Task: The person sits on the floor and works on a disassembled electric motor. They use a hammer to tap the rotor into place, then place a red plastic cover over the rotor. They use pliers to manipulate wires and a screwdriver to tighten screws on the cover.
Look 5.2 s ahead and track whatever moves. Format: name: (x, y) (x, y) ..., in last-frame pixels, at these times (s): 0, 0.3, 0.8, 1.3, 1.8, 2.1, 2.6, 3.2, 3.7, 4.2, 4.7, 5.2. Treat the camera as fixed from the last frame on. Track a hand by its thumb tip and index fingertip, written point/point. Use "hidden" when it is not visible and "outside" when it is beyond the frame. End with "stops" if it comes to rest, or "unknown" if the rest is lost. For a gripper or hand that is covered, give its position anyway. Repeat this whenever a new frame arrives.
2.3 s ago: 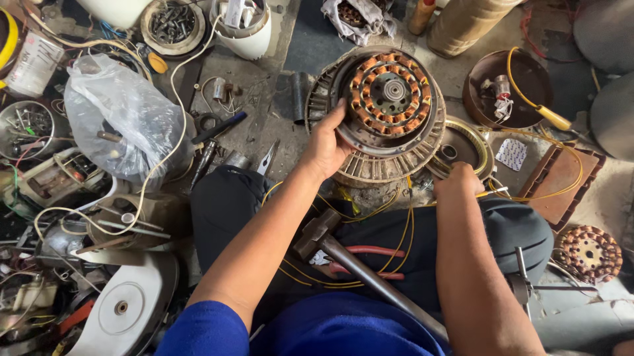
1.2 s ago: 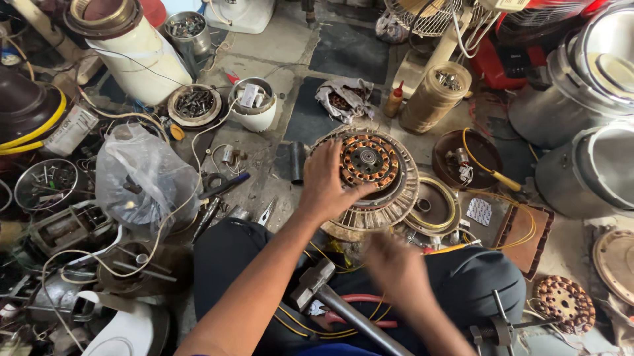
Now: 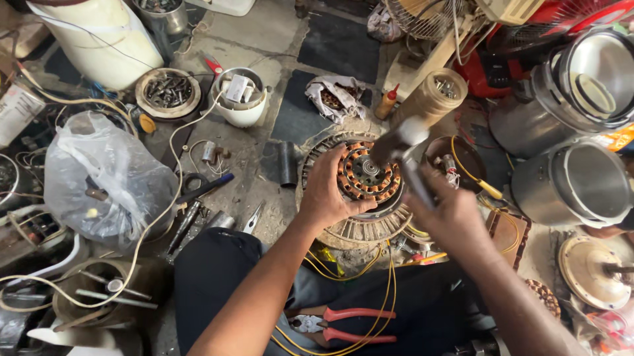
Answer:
hammer with steel pipe handle: (416, 178) (422, 171) (428, 168) (438, 161) (451, 158) (409, 184) (410, 187) (411, 273) (378, 319) (381, 316) (356, 273) (369, 292)
fan motor with copper windings and red housing: (367, 177) (368, 176) (368, 176) (369, 179) (371, 181) (368, 182) (369, 185) (370, 180) (381, 182) (380, 180) stops
left hand: (373, 205)/(343, 146) (374, 206)/(343, 146) (370, 205)/(342, 145) (370, 207)/(347, 149) (372, 209)/(347, 150) (372, 206)/(346, 150) (369, 208)/(344, 151) (371, 212)/(351, 173) (384, 215)/(384, 149) (389, 206)/(373, 143) (390, 198)/(369, 143) (388, 205)/(363, 152)
right hand: (403, 197)/(416, 164) (415, 193)/(434, 161) (420, 189)/(440, 157) (428, 187)/(449, 159) (434, 185)/(454, 153) (405, 201)/(417, 176) (403, 201)/(418, 174) (398, 291)/(399, 273) (370, 328)/(360, 291) (368, 320)/(361, 289) (349, 279)/(344, 251) (358, 303)/(352, 266)

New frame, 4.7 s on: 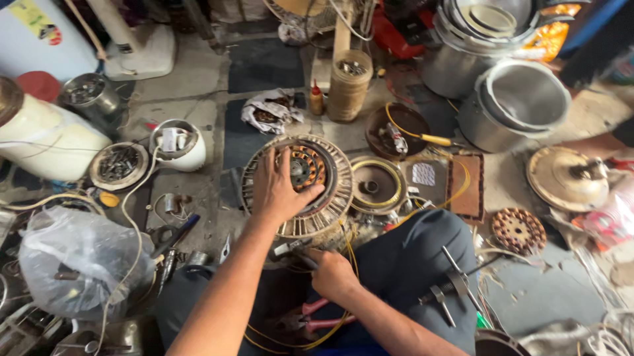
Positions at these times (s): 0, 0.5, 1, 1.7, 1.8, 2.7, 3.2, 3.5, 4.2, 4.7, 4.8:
hammer with steel pipe handle: (319, 267) (322, 280) (316, 291) stops
left hand: (322, 188)/(284, 147) (317, 196)/(277, 158) (307, 198)/(272, 169) (305, 199)/(271, 163) (305, 200)/(271, 163) (280, 202)/(261, 175) (282, 200)/(259, 173) (295, 175)/(278, 151) (321, 178)/(291, 142) stops
right hand: (319, 274)/(309, 251) (315, 295)/(304, 263) (473, 153)/(478, 135) (418, 247)/(426, 217) (420, 245)/(426, 220) (418, 235)/(422, 222) (420, 236)/(424, 223) (546, 130)/(537, 110) (365, 215)/(366, 198) (359, 212)/(363, 195) (364, 215)/(366, 198)

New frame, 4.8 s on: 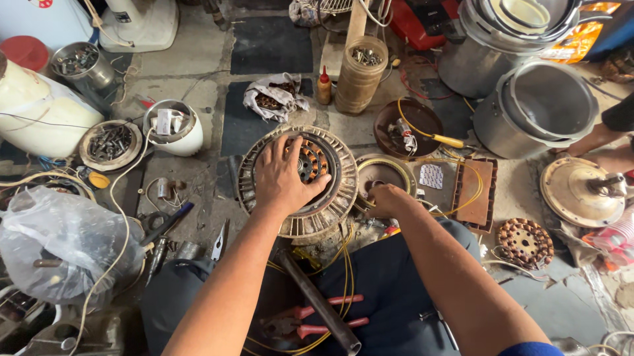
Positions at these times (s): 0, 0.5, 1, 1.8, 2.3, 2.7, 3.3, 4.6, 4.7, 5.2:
round red cover with cream rim: (381, 183) (388, 176) (415, 227) (333, 298) (346, 303) (334, 276) (301, 184) (300, 169) stops
left hand: (326, 177)/(297, 138) (327, 178)/(292, 133) (369, 282)/(349, 213) (285, 309)/(298, 291) (318, 333)/(304, 319) (299, 290)/(287, 287) (276, 129)/(273, 144) (284, 122)/(270, 133) stops
right hand: (367, 216)/(370, 198) (385, 192)/(378, 181) (435, 244)/(421, 211) (403, 257)/(360, 254) (433, 233)/(394, 259) (412, 203)/(375, 221) (325, 213)/(331, 212) (321, 176)/(336, 202) stops

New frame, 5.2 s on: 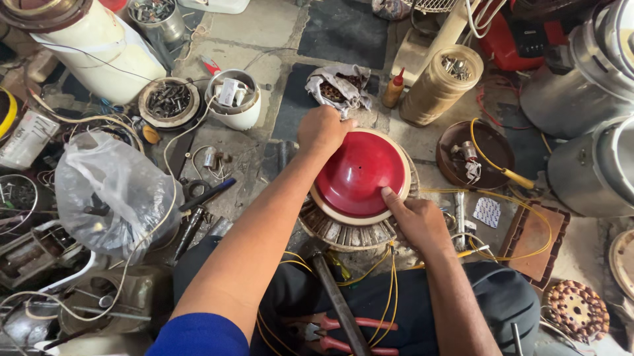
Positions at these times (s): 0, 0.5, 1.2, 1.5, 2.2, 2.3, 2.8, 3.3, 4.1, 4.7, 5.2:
hammer with steel pipe handle: (335, 295) (335, 295) (335, 295) (335, 295) (335, 295) (335, 295) (355, 297) (377, 263) (387, 196) (405, 196) (395, 207)
left hand: (356, 123)/(335, 125) (318, 155)/(318, 140) (311, 152)/(319, 147) (312, 151)/(319, 146) (298, 149)/(304, 147) (302, 147)/(309, 147) (314, 153)/(320, 159) (314, 152)/(320, 157) (314, 153)/(320, 151) stops
right hand: (386, 190)/(394, 224) (410, 147)/(412, 143) (402, 141)/(402, 158) (403, 141)/(402, 156) (432, 241)/(438, 227) (368, 299)/(370, 274) (326, 271)/(329, 276) (361, 284)/(374, 238) (365, 197)/(379, 158) (380, 195)/(400, 153) (375, 201)/(393, 163)

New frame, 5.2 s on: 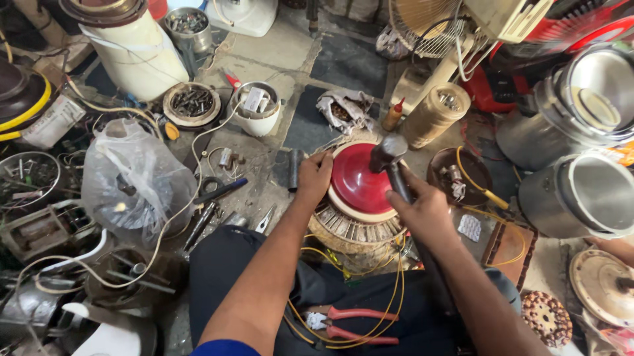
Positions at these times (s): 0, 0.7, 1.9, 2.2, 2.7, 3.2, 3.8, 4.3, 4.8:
hammer with steel pipe handle: (406, 200) (405, 207) (369, 305) (367, 307) (366, 298) stops
fan motor with copper windings and red housing: hidden hidden hidden hidden hidden (390, 170) (365, 190) (373, 190) (374, 190)
round red cover with cream rim: (367, 179) (370, 182) (375, 192) (377, 191) (374, 186) hidden hidden hidden hidden
left hand: (330, 156)/(334, 156) (332, 155)/(335, 155) (331, 165)/(332, 162) (332, 164)/(333, 162) (336, 150)/(338, 159) (354, 142)/(354, 125) (334, 163)/(335, 153) (294, 187)/(289, 179) (207, 197)/(203, 197)
right hand: (389, 195)/(404, 166) (388, 202)/(406, 176) (359, 312)/(362, 279) (367, 276)/(377, 273) (417, 174)/(408, 180) (449, 155)/(424, 144) (409, 186)/(407, 170) (412, 190)/(408, 178) (415, 188)/(410, 178)

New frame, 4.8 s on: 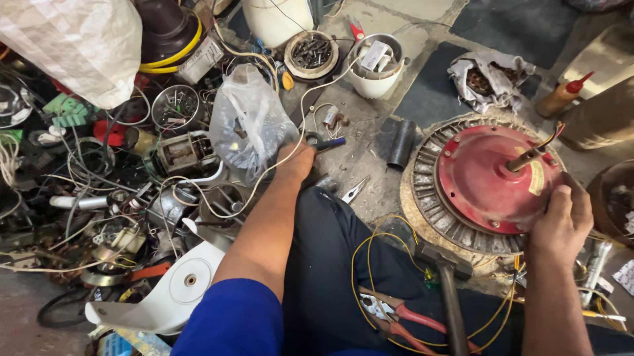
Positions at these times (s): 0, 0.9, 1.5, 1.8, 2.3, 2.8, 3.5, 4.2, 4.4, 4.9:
fan motor with copper windings and red housing: (497, 178) (494, 167) (494, 167) (494, 167) (491, 167) (485, 168) stops
left hand: (310, 152)/(308, 151) (333, 144)/(332, 141) (435, 242)/(449, 214) (429, 187)/(429, 161) (446, 156)/(442, 127) (442, 151)/(441, 127) (440, 154)/(437, 132) (440, 159)/(436, 133) stops
right hand: (563, 188)/(558, 173) (567, 193)/(577, 177) (462, 233)/(472, 220) (522, 214)/(533, 210) (564, 191)/(573, 183) (545, 202)/(549, 191) (552, 188)/(557, 178) (551, 183)/(558, 174) stops

